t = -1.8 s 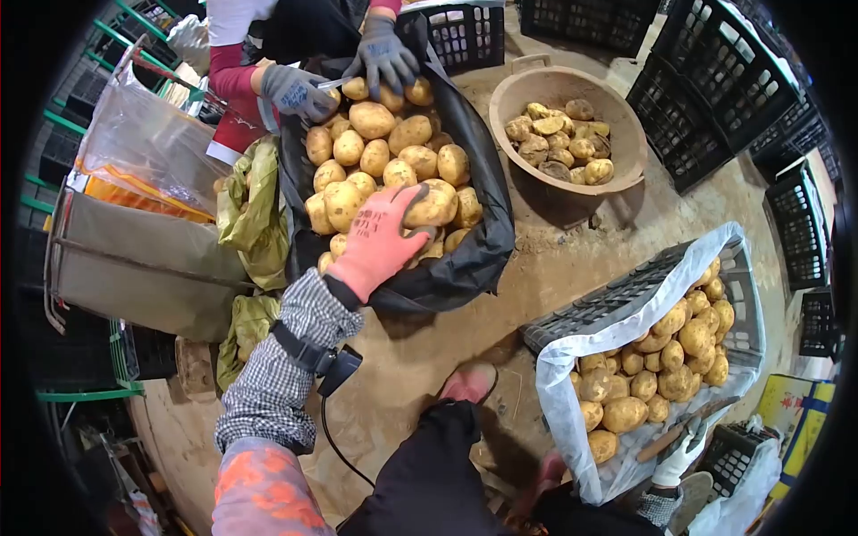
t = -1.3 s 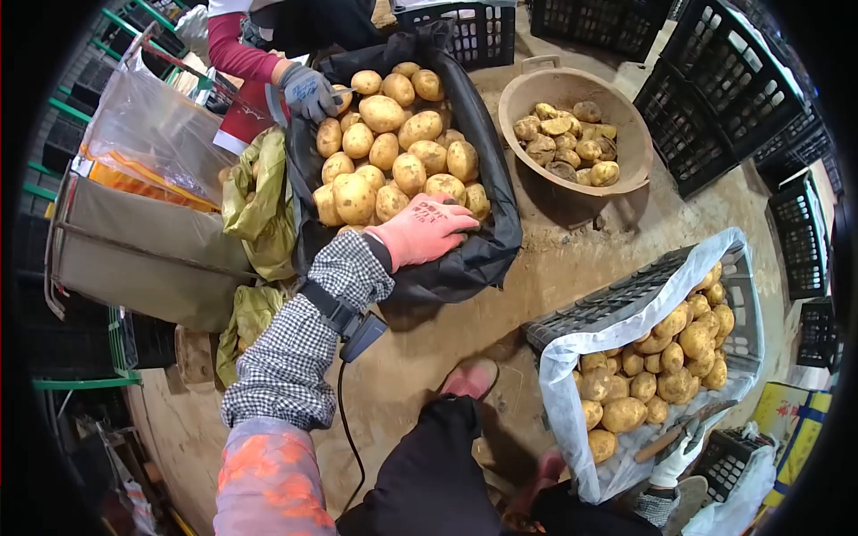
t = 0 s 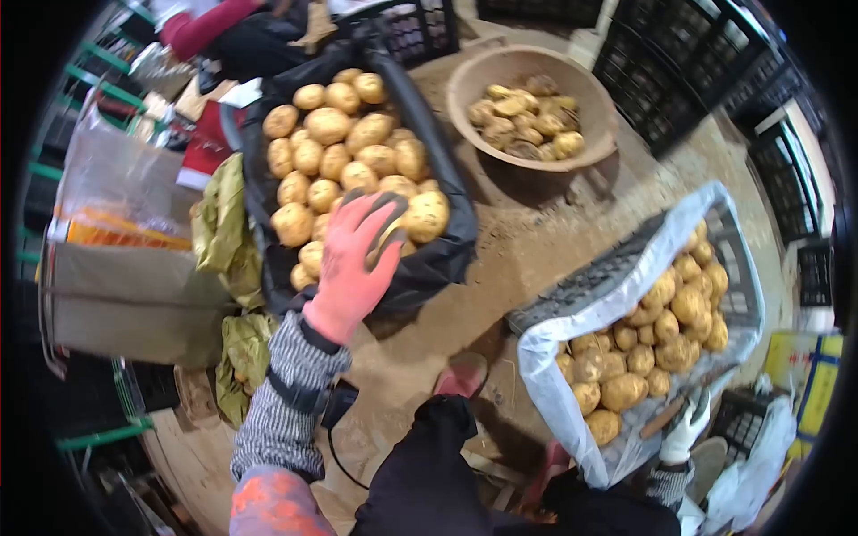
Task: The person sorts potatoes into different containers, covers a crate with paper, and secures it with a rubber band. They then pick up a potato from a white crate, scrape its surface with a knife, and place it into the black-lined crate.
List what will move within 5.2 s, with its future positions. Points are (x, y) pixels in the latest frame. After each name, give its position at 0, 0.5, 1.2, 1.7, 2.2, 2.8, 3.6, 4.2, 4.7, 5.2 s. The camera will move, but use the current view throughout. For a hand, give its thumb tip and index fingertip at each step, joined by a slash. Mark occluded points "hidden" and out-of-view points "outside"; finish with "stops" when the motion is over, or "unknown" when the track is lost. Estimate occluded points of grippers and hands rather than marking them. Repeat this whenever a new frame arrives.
wooden-handled knife: (681, 401) (682, 397) (694, 403) (684, 401) (687, 384) (627, 434) hidden hidden hidden hidden
small yellow potato: hidden hidden hidden (677, 345) (573, 375) (519, 346) (381, 99) (385, 102) (383, 102) (390, 98)
left hand: (399, 246)/(397, 208) (407, 223)/(422, 181) (663, 368)/(690, 347) (674, 371)/(690, 323) (579, 393)/(596, 366) (462, 341)/(499, 323) (479, 407)/(494, 388) (464, 402)/(486, 395) (453, 400)/(477, 397) (461, 408)/(479, 399)
right hand: (689, 404)/(703, 389) (679, 408)/(687, 393) (698, 405)/(689, 408) (690, 406)/(693, 389) (690, 389)/(703, 374) (629, 393)/(659, 342) (369, 116)/(359, 89) (369, 97)/(359, 87) (372, 137)/(367, 115) (383, 108)/(363, 87)

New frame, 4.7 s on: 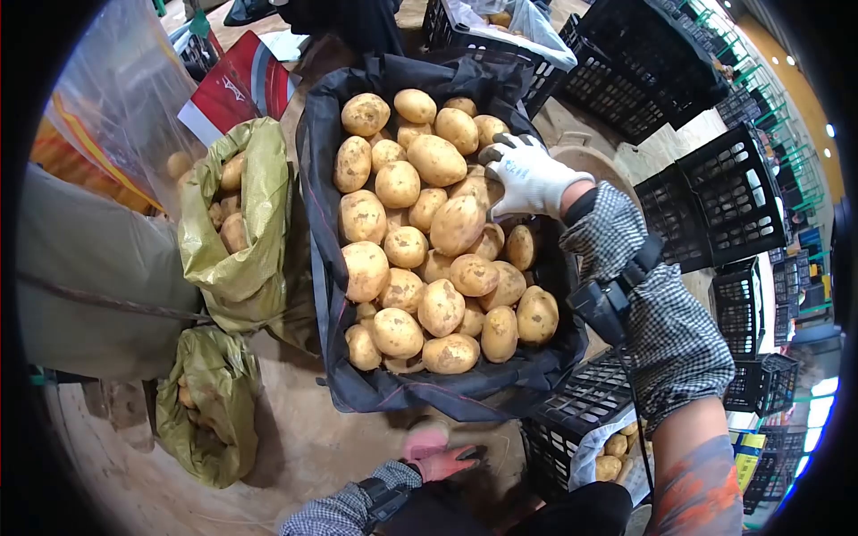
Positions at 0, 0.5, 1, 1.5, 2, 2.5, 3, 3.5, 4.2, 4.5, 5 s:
small yellow potato: (493, 159) (497, 158) (470, 155) stops
large oval potato: (457, 225) (457, 225) (457, 225) (530, 159) (507, 176) (506, 180) stops
left hand: (444, 466)/(467, 465) (453, 475)/(469, 467) (447, 468)/(468, 457) (469, 460)/(472, 444) (448, 464)/(473, 455) (451, 464)/(471, 456) (469, 457)/(470, 440) (455, 454)/(462, 440) (436, 184)/(412, 148) (433, 134)/(404, 124) (405, 156)/(391, 147)
right hand: (500, 208)/(494, 176) (512, 177)/(503, 143) (489, 166)/(481, 148) (529, 172)/(553, 131) (514, 174)/(523, 159) (517, 200)/(510, 165) (454, 258)/(448, 210) (523, 231)/(528, 210) (637, 478)/(644, 468) (620, 494)/(625, 485) (615, 493)/(623, 485)

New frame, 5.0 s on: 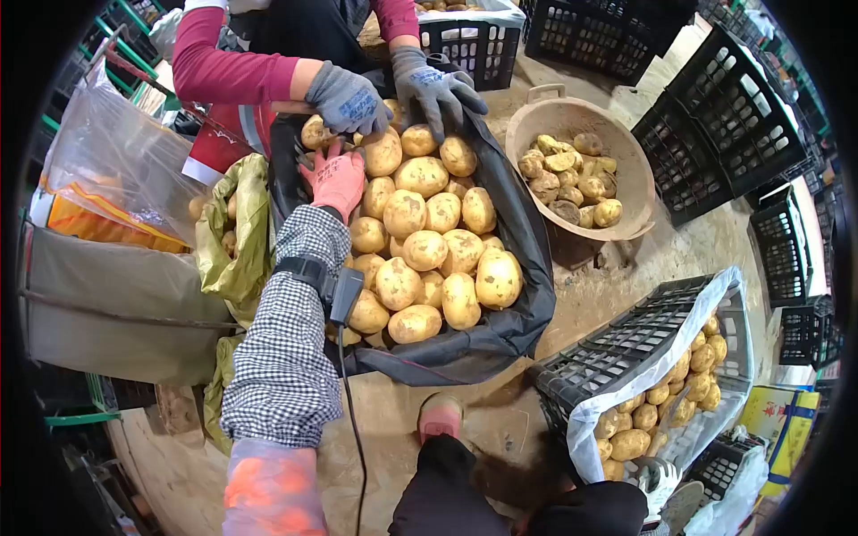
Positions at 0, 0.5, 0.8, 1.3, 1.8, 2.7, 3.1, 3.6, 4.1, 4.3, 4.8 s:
white paper sheet: hidden hidden outside outside outside outside (759, 192) (388, 208) (402, 202) stops
black fabric crate liner: (449, 358) (449, 358) (449, 358) (449, 358) (449, 358) (449, 358) (449, 358) (449, 358) (427, 352) (425, 347) (442, 353)
left hand: (358, 156)/(351, 151) (272, 316)/(252, 292) (359, 423)/(361, 402) (468, 467)/(468, 452) (441, 489)/(437, 473) (349, 482)/(349, 468) (308, 444)/(312, 430) (342, 318)/(323, 275) (318, 357)/(319, 339) (314, 360)/(314, 358) (368, 379)/(368, 361)
right hand: (642, 474)/(651, 464) (644, 471)/(651, 463) (643, 482)/(657, 470) outside (647, 512)/(650, 514) (688, 520)/(686, 517) (681, 395)/(685, 367) (506, 282)/(483, 274) (538, 359)/(533, 347) (502, 329)/(493, 318) (532, 430)/(521, 421)

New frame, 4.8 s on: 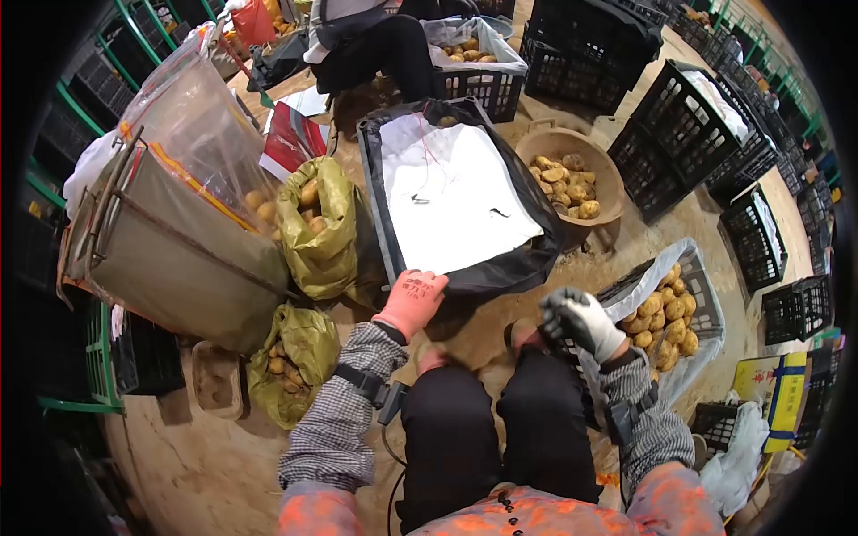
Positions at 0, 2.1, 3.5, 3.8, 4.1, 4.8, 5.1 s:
black fabric crate liner: (489, 277) (463, 236) (458, 196) stops
red string: (429, 163) (429, 163) (432, 166) (435, 178) (435, 161) (463, 177) (446, 189)
left hand: (439, 298)/(441, 284) (413, 257)/(418, 235) (427, 188)/(437, 188) (373, 215)/(378, 214) (405, 182)/(409, 195) (468, 202)/(468, 185) (456, 191)/(462, 191)
right hand: (555, 299)/(546, 303) (564, 106)/(552, 95) (441, 169)/(429, 169) (517, 160)/(519, 162) (523, 133)/(520, 139) (516, 148)/(517, 153) (439, 116)/(430, 102)

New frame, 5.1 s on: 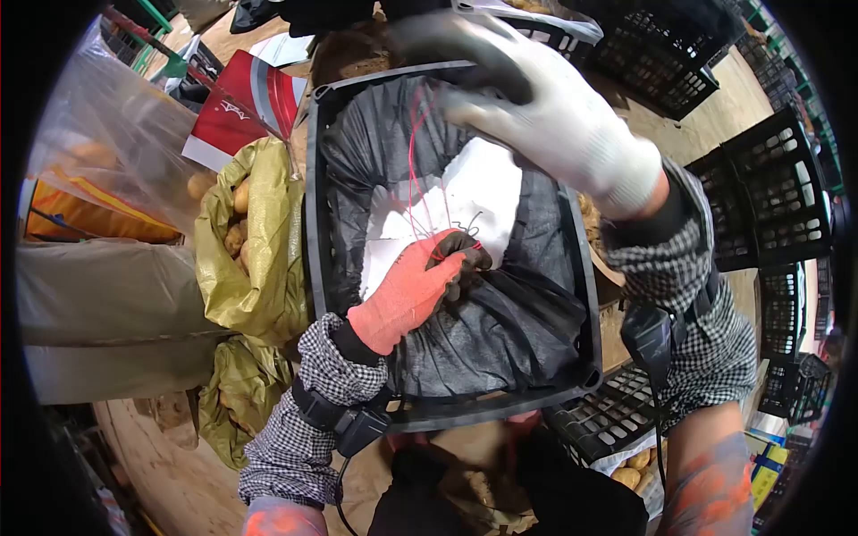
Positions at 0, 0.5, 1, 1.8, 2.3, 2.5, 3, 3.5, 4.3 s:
wooden-handled knife: hidden hidden hidden hidden hidden hidden hidden (673, 490) (691, 485)
red string: (449, 247) (475, 258) (461, 259) (472, 265) (472, 266) (457, 258) (472, 272) stops
left hand: (467, 260)/(478, 254) (464, 256)/(473, 262) (451, 239)/(466, 242) (463, 316)/(433, 278) (451, 301)/(446, 276) (415, 311)/(409, 265) (509, 363)/(543, 316) (438, 464)/(453, 435) (663, 495)/(692, 473)
right hand: (452, 114)/(428, 71) (501, 266)/(506, 248) (486, 278)/(474, 247) (494, 255)/(497, 266) (516, 237)/(509, 239) (539, 239)/(533, 213) (654, 495)/(670, 477) (650, 516)/(666, 504) (669, 497)/(699, 487)

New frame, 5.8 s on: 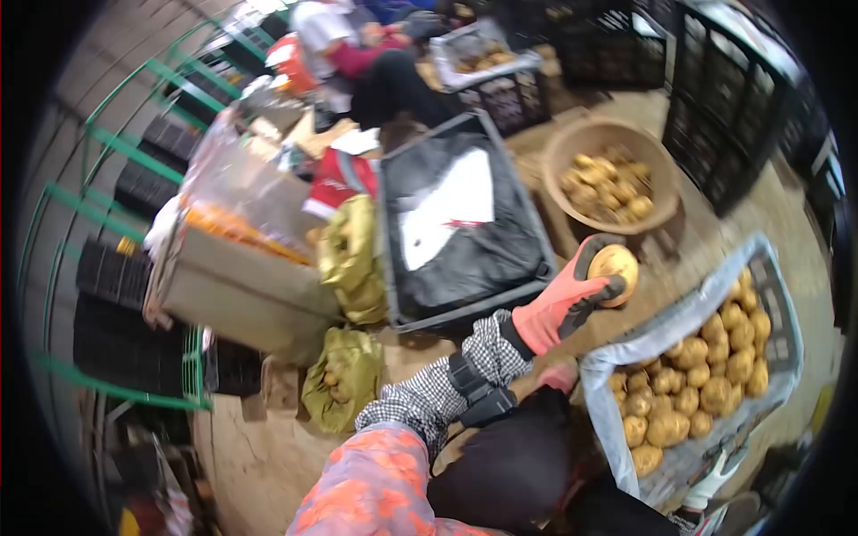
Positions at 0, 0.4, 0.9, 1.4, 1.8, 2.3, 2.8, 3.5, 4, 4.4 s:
wooden-handled knife: hidden hidden hidden (749, 416) (747, 418) (691, 391) (675, 397) (713, 393) (679, 401) (690, 397)
yellow potato: (613, 275) (374, 361) hidden hidden hidden hidden hidden hidden hidden hidden
large dirt-speckled potato: hidden hidden hidden (721, 393) (721, 393) (668, 379) (660, 385) (668, 391) stops
left hand: (611, 288)/(618, 249) (350, 340)/(371, 328) (374, 208)/(378, 179) (715, 365)/(733, 342) (729, 378)/(750, 351) (674, 397)/(685, 361) (661, 396)/(680, 361) (681, 395)/(686, 376) (668, 406)/(691, 368) (643, 401)/(678, 376)
right hand: (723, 452)/(740, 442) (732, 420)/(752, 413) (716, 428)/(738, 419) (752, 413)/(754, 402) (754, 417)/(752, 404) (692, 413)/(683, 401) (679, 414)/(675, 402) (703, 399)/(701, 388) (675, 419)/(680, 403) (681, 412)/(677, 405)

